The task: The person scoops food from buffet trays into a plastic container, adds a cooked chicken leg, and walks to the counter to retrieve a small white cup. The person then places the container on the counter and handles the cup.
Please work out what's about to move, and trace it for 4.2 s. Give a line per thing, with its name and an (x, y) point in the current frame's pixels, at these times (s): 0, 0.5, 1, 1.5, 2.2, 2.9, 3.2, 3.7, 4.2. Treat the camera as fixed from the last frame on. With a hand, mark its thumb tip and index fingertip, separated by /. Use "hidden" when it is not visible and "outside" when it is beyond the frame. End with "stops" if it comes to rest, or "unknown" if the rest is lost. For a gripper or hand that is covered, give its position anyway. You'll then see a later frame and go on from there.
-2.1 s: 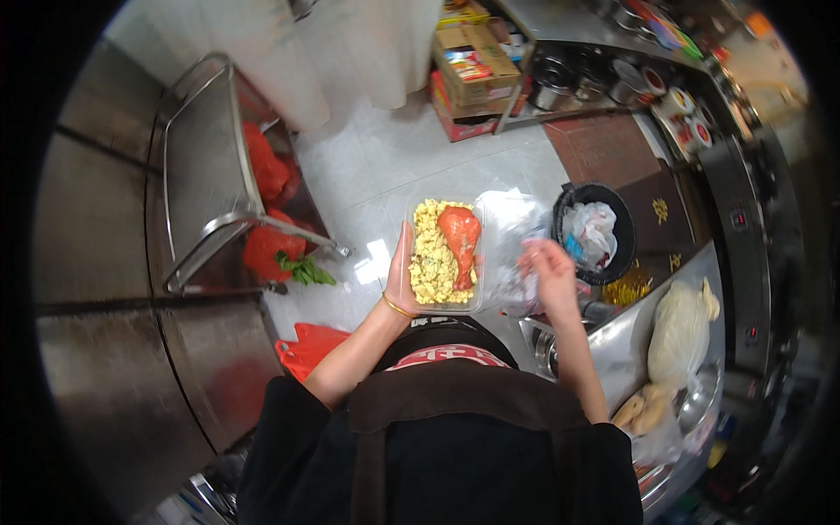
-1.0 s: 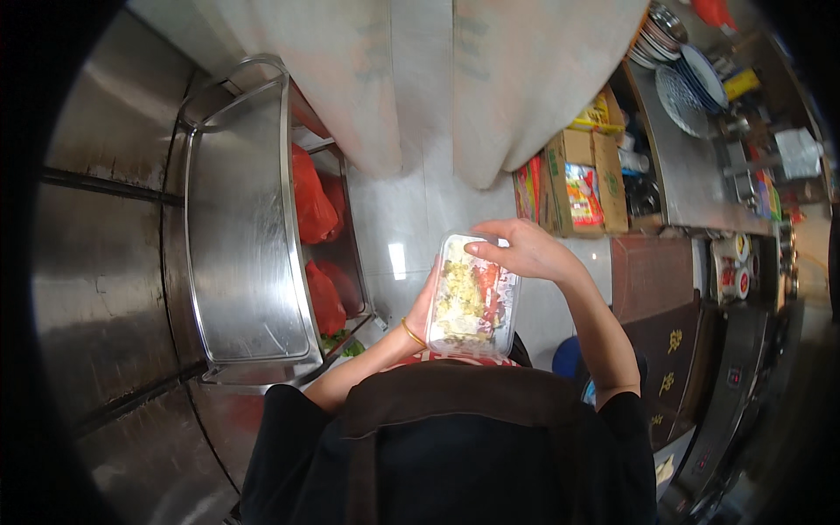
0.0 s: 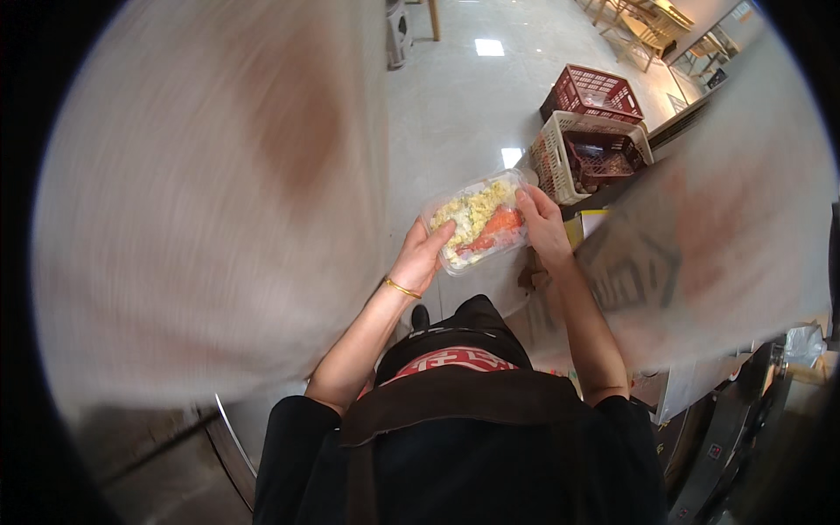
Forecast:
clear plastic food container with egg and chicken leg: (479, 222) (456, 135) (463, 33) outside outside outside outside outside outside
left hand: (451, 232)/(457, 216) (420, 135)/(426, 136) (438, 28)/(442, 35) outside outside outside outside outside outside
right hand: (521, 202)/(510, 196) (486, 111)/(480, 118) (488, 19)/(484, 32) outside outside outside outside outside outside

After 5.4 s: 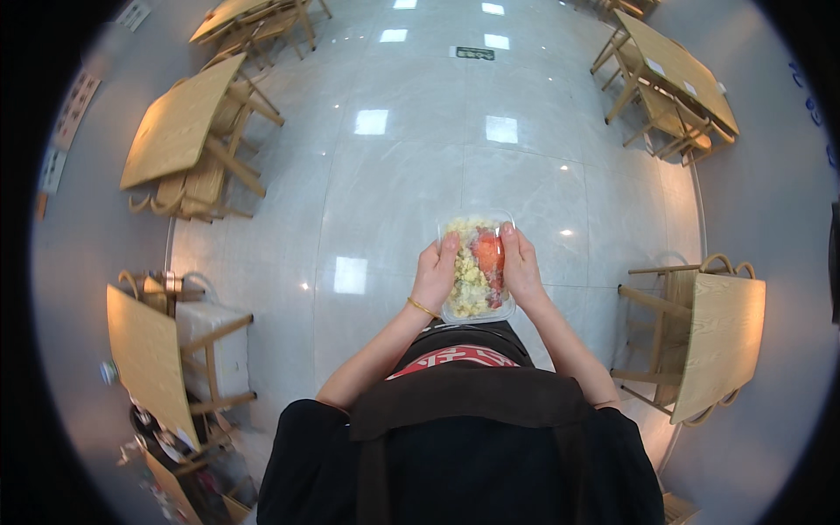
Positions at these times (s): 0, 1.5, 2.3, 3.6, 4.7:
clear plastic food container with egg and chicken leg: (475, 269) outside outside outside outside
left hand: (450, 237)/(463, 245) outside outside outside outside
right hand: (508, 224)/(488, 237) outside outside outside outside

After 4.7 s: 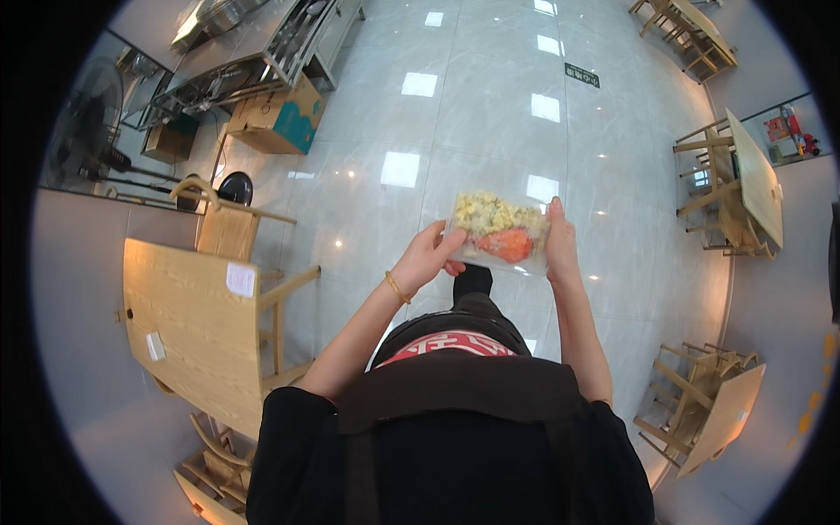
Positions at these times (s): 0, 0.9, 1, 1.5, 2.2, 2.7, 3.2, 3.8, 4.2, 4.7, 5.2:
clear plastic food container with egg and chicken leg: (497, 232) outside outside outside outside outside outside outside stops
left hand: (456, 225)/(459, 232) (423, 3)/(429, 11) outside/(431, 1) outside outside outside outside outside outside outside outside
right hand: (556, 200)/(528, 219) outside/(470, 13) outside/(467, 2) outside outside outside outside outside outside outside outside

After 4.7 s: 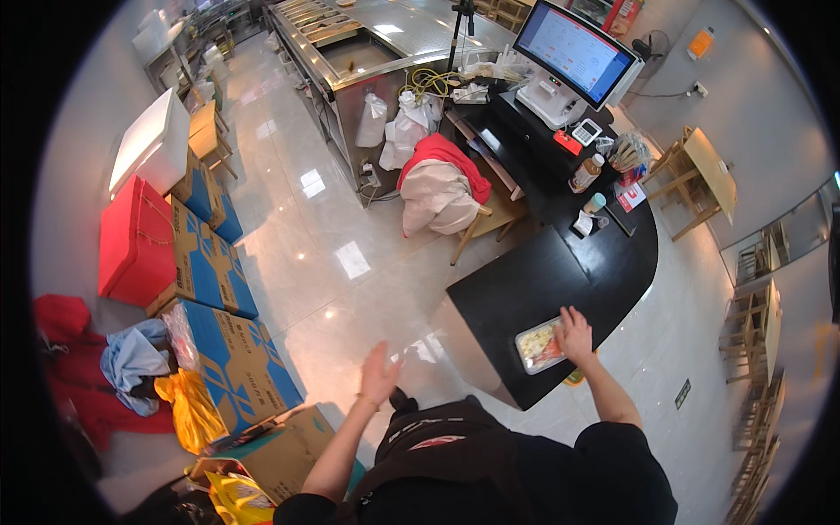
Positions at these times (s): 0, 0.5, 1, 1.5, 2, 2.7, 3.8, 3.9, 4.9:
white drawer: hidden (483, 275) (504, 291) (494, 286) (481, 259) (483, 253) (487, 247) (487, 247) (486, 237)
clear plastic bag with red print: hidden hidden hidden hidden hidden (482, 273) (481, 270) (482, 270) (486, 256)
left hand: (401, 364)/(386, 344) (341, 333)/(345, 340) (338, 249)/(340, 250) (347, 192)/(350, 194) (368, 198)/(370, 201) (424, 258)/(437, 260) (425, 259)/(433, 260) (425, 259)/(434, 260) (467, 263)/(484, 260)
right hand: (556, 329)/(564, 308) (495, 278)/(497, 273) (491, 286)/(492, 286) (477, 261)/(476, 263) (457, 276)/(462, 273) (495, 280)/(498, 284) (495, 273)/(494, 276) (497, 274)/(494, 276) (521, 258)/(515, 252)

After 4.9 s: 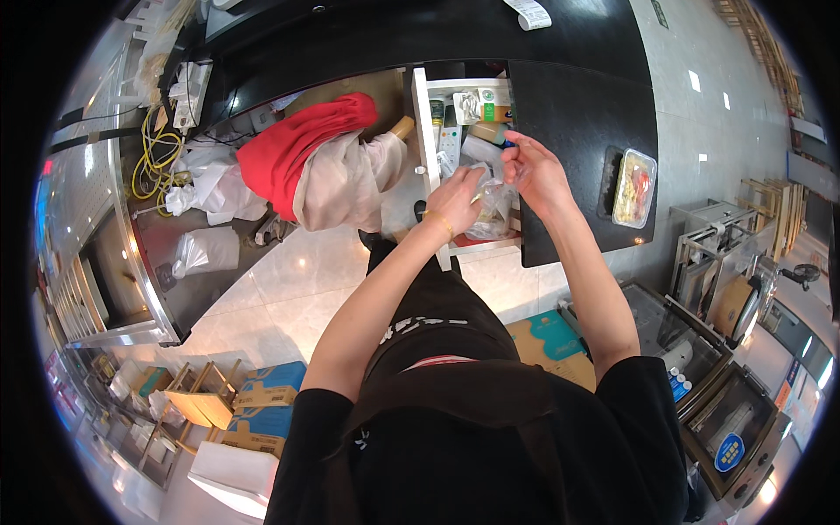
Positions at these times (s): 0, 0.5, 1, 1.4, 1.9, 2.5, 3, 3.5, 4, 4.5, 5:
clear plastic bag with red print: (488, 177) (461, 192) (451, 191) (452, 192) (452, 194) (464, 205) (465, 223) (455, 217) (457, 224) (512, 210) (549, 194)
small white paper roll: (482, 151) (482, 151) (482, 151) (482, 151) (482, 151) (491, 182) (503, 186) (507, 172) (505, 158) (598, 184) (622, 195)
left hand: (477, 198)/(480, 171) (437, 188)/(441, 189) (432, 186)/(434, 183) (425, 183)/(428, 179) (432, 197)/(438, 174) (430, 215)/(441, 199) (454, 223)/(452, 213) (458, 193)/(456, 198) (449, 200)/(450, 197) (490, 176)/(495, 179) (545, 194)/(542, 188)
right hand: (524, 140)/(504, 135) (513, 204)/(506, 195) (471, 201)/(470, 187) (472, 203)/(475, 191) (479, 206)/(480, 196) (486, 219)/(485, 207) (478, 250)/(477, 246) (479, 229)/(477, 208) (461, 213)/(464, 190) (539, 193)/(531, 196) (574, 168)/(567, 171)

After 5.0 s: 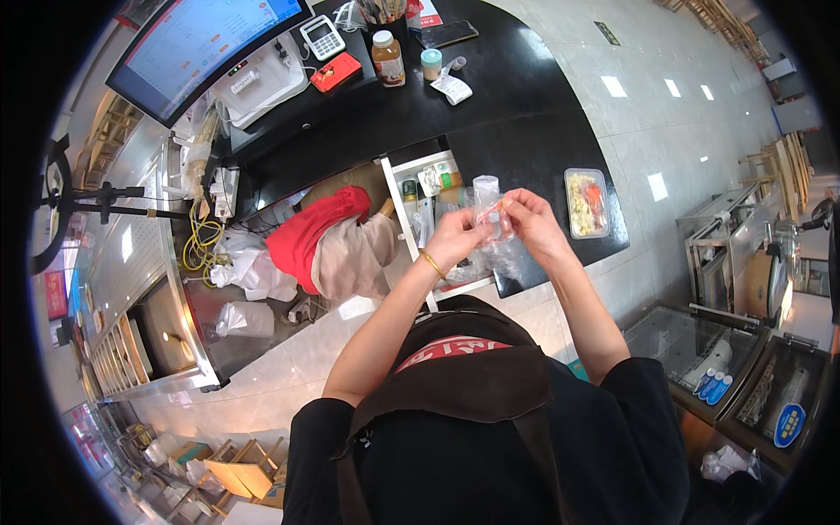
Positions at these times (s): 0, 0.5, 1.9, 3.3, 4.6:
white drawer: (434, 224) (434, 224) (434, 224) (434, 224) (458, 222)
clear plastic bag with red print: (492, 227) (483, 248) (411, 265) (423, 266) (476, 229)
small white paper roll: (487, 193) (466, 216) (451, 250) (432, 252) hidden
small white paper roll: hidden hidden (429, 272) (416, 274) (322, 262)
left hand: (492, 229)/(491, 225) (489, 236)/(488, 237) (383, 228)/(390, 240) (418, 272)/(407, 249) (317, 258)/(314, 250)
right hand: (506, 199)/(502, 204) (497, 232)/(499, 215) (454, 263)/(442, 242) (441, 264)/(440, 248) (436, 257)/(442, 245)

